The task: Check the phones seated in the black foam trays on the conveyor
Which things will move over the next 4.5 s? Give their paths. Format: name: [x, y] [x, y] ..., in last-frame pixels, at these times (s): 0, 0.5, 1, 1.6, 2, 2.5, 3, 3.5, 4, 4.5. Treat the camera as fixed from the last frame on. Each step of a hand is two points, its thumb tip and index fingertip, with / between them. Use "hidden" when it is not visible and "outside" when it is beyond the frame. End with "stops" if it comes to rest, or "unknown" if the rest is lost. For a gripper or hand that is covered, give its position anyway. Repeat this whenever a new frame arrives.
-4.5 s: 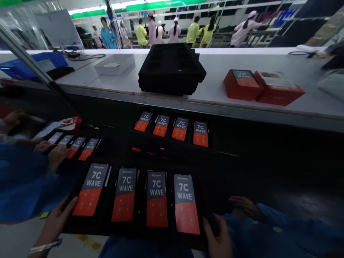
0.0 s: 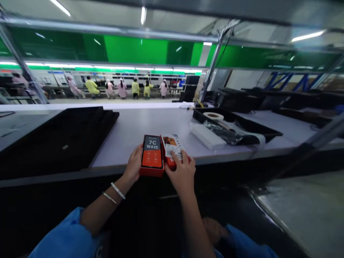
open red phone box base: [152, 158] [163, 230] [157, 232] [152, 251] [153, 247] stops
red box lid with white label: [172, 150] [189, 219] [175, 210] [169, 213] stops
phone with 7C WAVE film: [152, 151] [163, 229] [157, 230] [151, 247] [152, 242] stops
left hand: [142, 146]/[146, 143] [151, 231]/[150, 217] [150, 237]/[148, 225] [140, 254]/[141, 243] [145, 255]/[143, 242] [143, 253]/[143, 241] stops
right hand: [167, 161]/[172, 150] [188, 252]/[192, 231] [173, 231]/[176, 219] [161, 249]/[158, 241] [151, 243]/[159, 235] [156, 236]/[158, 233] [158, 238]/[158, 233] stops

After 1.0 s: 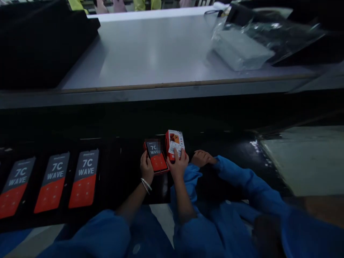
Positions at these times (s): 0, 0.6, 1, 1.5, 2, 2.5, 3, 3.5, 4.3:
open red phone box base: [156, 157] [152, 167] stops
phone with 7C WAVE film: [156, 156] [151, 165] stops
left hand: [147, 158]/[147, 151] [141, 167]/[142, 162] stops
right hand: [169, 157]/[174, 150] [157, 166]/[156, 162] [150, 162]/[158, 159] [154, 159]/[157, 157] [155, 160]/[157, 157] stops

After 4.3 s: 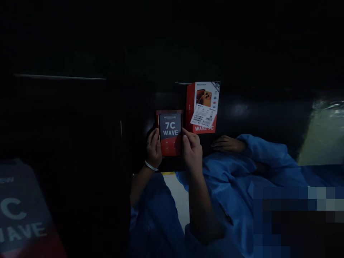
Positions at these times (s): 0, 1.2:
right hand: [186, 135]/[182, 129] [180, 152]/[186, 140]

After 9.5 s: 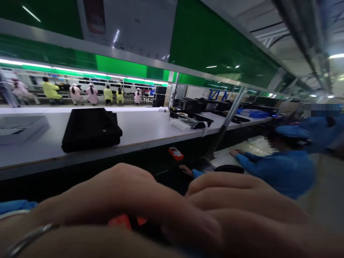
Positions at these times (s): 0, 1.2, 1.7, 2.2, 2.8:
phone with 7C WAVE film: [129, 224] [141, 192] [139, 193] stops

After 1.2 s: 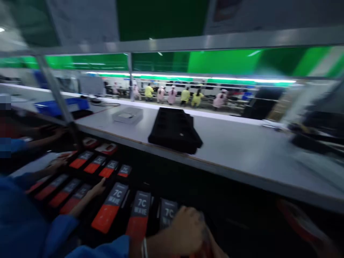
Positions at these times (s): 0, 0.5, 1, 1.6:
phone with 7C WAVE film: [203, 244] [199, 241] [195, 238] [198, 243]

